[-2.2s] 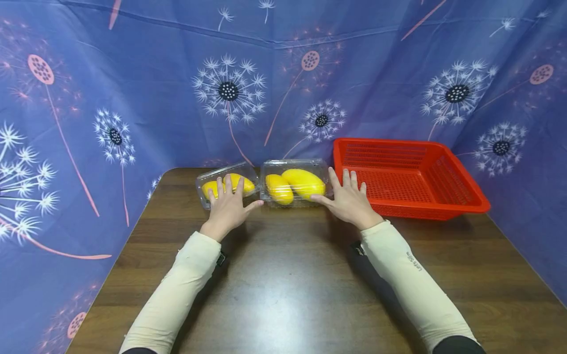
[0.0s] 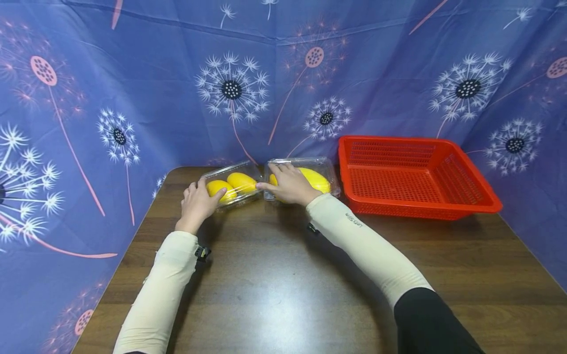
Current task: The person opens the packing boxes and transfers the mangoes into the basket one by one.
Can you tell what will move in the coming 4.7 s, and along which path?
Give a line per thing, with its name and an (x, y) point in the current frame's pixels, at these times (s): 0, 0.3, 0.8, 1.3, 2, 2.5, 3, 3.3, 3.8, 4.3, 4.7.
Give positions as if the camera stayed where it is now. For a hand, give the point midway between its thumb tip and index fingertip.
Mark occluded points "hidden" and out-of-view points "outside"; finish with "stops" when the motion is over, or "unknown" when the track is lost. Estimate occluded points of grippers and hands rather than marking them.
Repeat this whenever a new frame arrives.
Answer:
clear plastic clamshell box with two mangoes: (231, 186) (231, 186) (230, 186) (230, 186) (228, 186) (225, 189) (223, 191) (222, 192) (218, 192) (219, 189) (224, 189)
right hand: (267, 173) (259, 174) (249, 181) (248, 185) (251, 184) (247, 181) (244, 180) (243, 185) (242, 183) (244, 179) (252, 178)

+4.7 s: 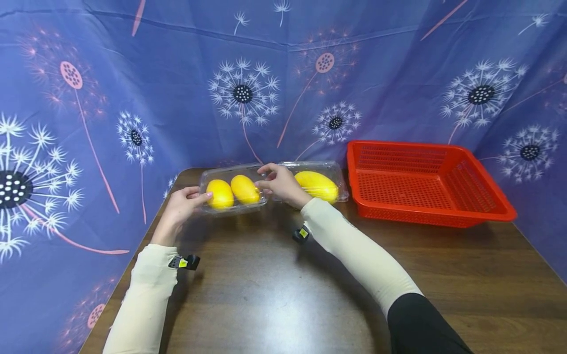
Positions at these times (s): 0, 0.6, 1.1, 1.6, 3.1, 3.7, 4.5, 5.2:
clear plastic clamshell box with two mangoes: (233, 190) (251, 194) (267, 207) (282, 225) (290, 237) stops
left hand: (208, 191) (222, 194) (237, 207) (252, 226) (261, 237) (261, 244) (259, 253) (262, 259)
right hand: (261, 180) (282, 185) (302, 200) (318, 221) (325, 235) (327, 237) (328, 261) (329, 267)

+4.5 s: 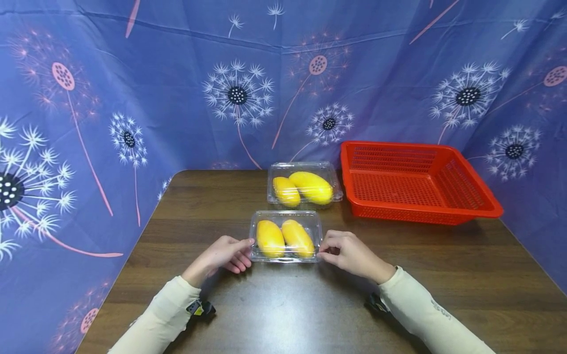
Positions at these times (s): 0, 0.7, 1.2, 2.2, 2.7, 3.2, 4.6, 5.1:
left hand: (256, 253) (258, 259) (272, 268) (313, 265) (320, 265) (323, 265) (324, 269) (317, 267)

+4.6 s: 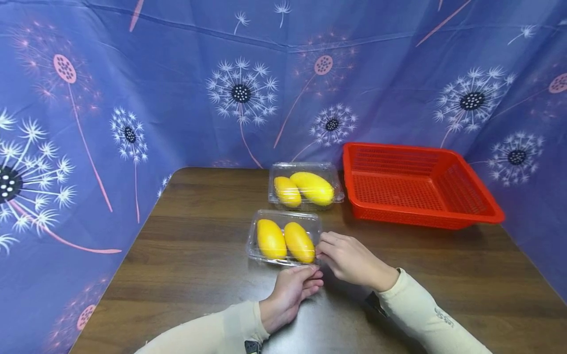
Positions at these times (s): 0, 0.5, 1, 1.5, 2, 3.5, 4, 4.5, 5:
left hand: (324, 271) (317, 268) (309, 265) (298, 264) (286, 262) stops
right hand: (325, 259) (325, 259) (324, 260) (325, 259) (326, 259) (309, 266) (301, 263) (299, 260) (299, 257)

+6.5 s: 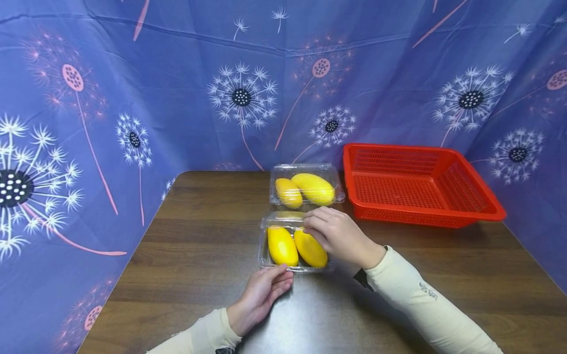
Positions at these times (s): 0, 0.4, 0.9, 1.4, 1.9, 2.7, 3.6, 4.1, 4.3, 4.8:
clear plastic clamshell box with two mangoes: (296, 245) (297, 244) (299, 244) (299, 244) (299, 244) (299, 244) (299, 248) (301, 256) (302, 259) (303, 264)
left hand: (292, 269) (289, 268) (276, 261) (271, 250) (273, 236) (274, 238) (272, 246) (272, 257) (273, 260) (273, 264)
right hand: (309, 231) (311, 229) (316, 224) (317, 222) (318, 222) (319, 220) (318, 192) (316, 182) stops

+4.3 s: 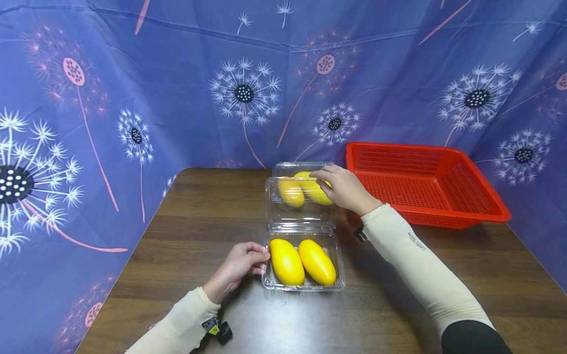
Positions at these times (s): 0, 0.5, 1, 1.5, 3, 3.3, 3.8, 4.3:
right hand: (319, 180) (318, 182) (316, 185) (314, 188) (325, 190) (330, 201) (340, 217) (344, 231)

